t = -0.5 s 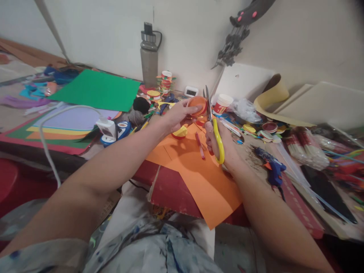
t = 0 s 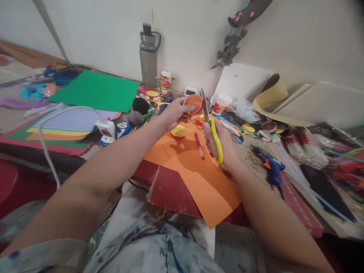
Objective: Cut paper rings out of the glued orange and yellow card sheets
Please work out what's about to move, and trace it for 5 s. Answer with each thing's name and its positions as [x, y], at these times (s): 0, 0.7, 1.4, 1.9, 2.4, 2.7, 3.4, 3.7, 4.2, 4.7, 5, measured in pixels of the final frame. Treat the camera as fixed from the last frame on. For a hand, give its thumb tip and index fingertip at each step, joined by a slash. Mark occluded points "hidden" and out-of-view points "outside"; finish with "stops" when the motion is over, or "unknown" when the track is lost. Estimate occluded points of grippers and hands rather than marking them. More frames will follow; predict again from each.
yellow and red handled scissors: [210, 123] [209, 124] [214, 120] [218, 119] [211, 123] [210, 124] stops
right hand: [198, 121]/[207, 133] [194, 122]/[206, 133] [202, 117]/[206, 129] [205, 117]/[207, 124] [198, 123]/[205, 131] [199, 124]/[206, 133] [198, 122]/[207, 134] [197, 123]/[207, 135] [199, 123]/[207, 133] [198, 120]/[208, 134] [196, 124]/[209, 136]

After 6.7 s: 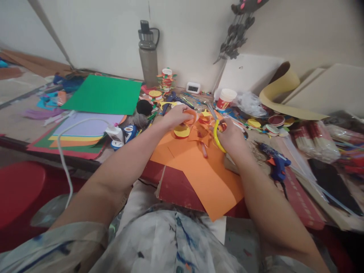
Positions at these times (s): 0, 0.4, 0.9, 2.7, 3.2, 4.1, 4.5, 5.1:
yellow and red handled scissors: [217, 125] [220, 122] [223, 119] hidden [228, 113] [216, 119] stops
wide cup ring with orange card: [190, 117] [187, 127] hidden [217, 125] [217, 125] hidden hidden hidden
small cup section with orange card top: hidden hidden hidden hidden hidden [177, 100] [182, 108] [181, 101]
orange card sheet with round cutout: [210, 178] [210, 178] [210, 178] hidden [209, 185] stops
left hand: [192, 121]/[191, 117] [188, 126]/[189, 127] [198, 139]/[201, 138] unknown
right hand: [210, 129]/[217, 125] [214, 122]/[219, 121] [214, 119]/[221, 116] unknown

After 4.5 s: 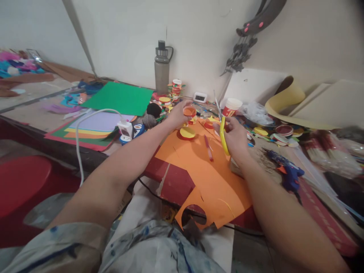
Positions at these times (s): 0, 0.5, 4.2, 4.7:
small cup section with orange card top: [189, 112] [189, 106] [183, 115] [182, 118]
left hand: [189, 119]/[194, 103] [192, 110]/[189, 103] [187, 126]/[186, 117] [191, 124]/[188, 119]

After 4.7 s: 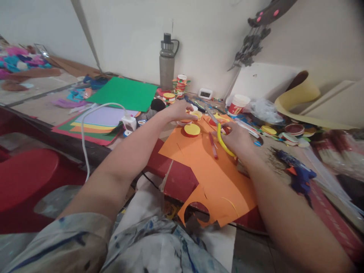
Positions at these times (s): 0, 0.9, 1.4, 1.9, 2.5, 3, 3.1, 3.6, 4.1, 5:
yellow and red handled scissors: hidden [223, 124] [249, 112] [281, 104] [294, 101] [279, 103] [278, 103] [274, 104] [273, 104] [269, 105]
red cup section with yellow card top: [192, 130] [197, 103] [196, 93] [200, 100] [204, 109] [195, 97] [196, 96] [198, 99] [204, 111] [197, 130]
left hand: [196, 121]/[192, 115] [200, 101]/[199, 101] [197, 84]/[198, 93] [199, 93]/[202, 98] [205, 99]/[213, 108] [195, 82]/[198, 91] [193, 85]/[194, 90] [194, 91]/[195, 94] [203, 115]/[203, 111] [184, 125]/[188, 116]

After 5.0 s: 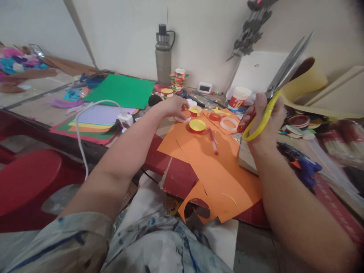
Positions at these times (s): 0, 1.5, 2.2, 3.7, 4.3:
yellow and red handled scissors: [271, 96] [268, 97] [264, 99] [257, 103] [266, 100]
small cup section with orange card top: [185, 116] [194, 100] [194, 106] [191, 110] [193, 113]
left hand: [183, 121]/[187, 111] [197, 100]/[192, 96] [193, 111]/[196, 104] [192, 114]/[195, 111] [196, 108]/[197, 106]
right hand: [257, 94]/[260, 102] [259, 88]/[254, 100] [253, 90]/[252, 102] [247, 97]/[248, 103] [256, 92]/[256, 103]

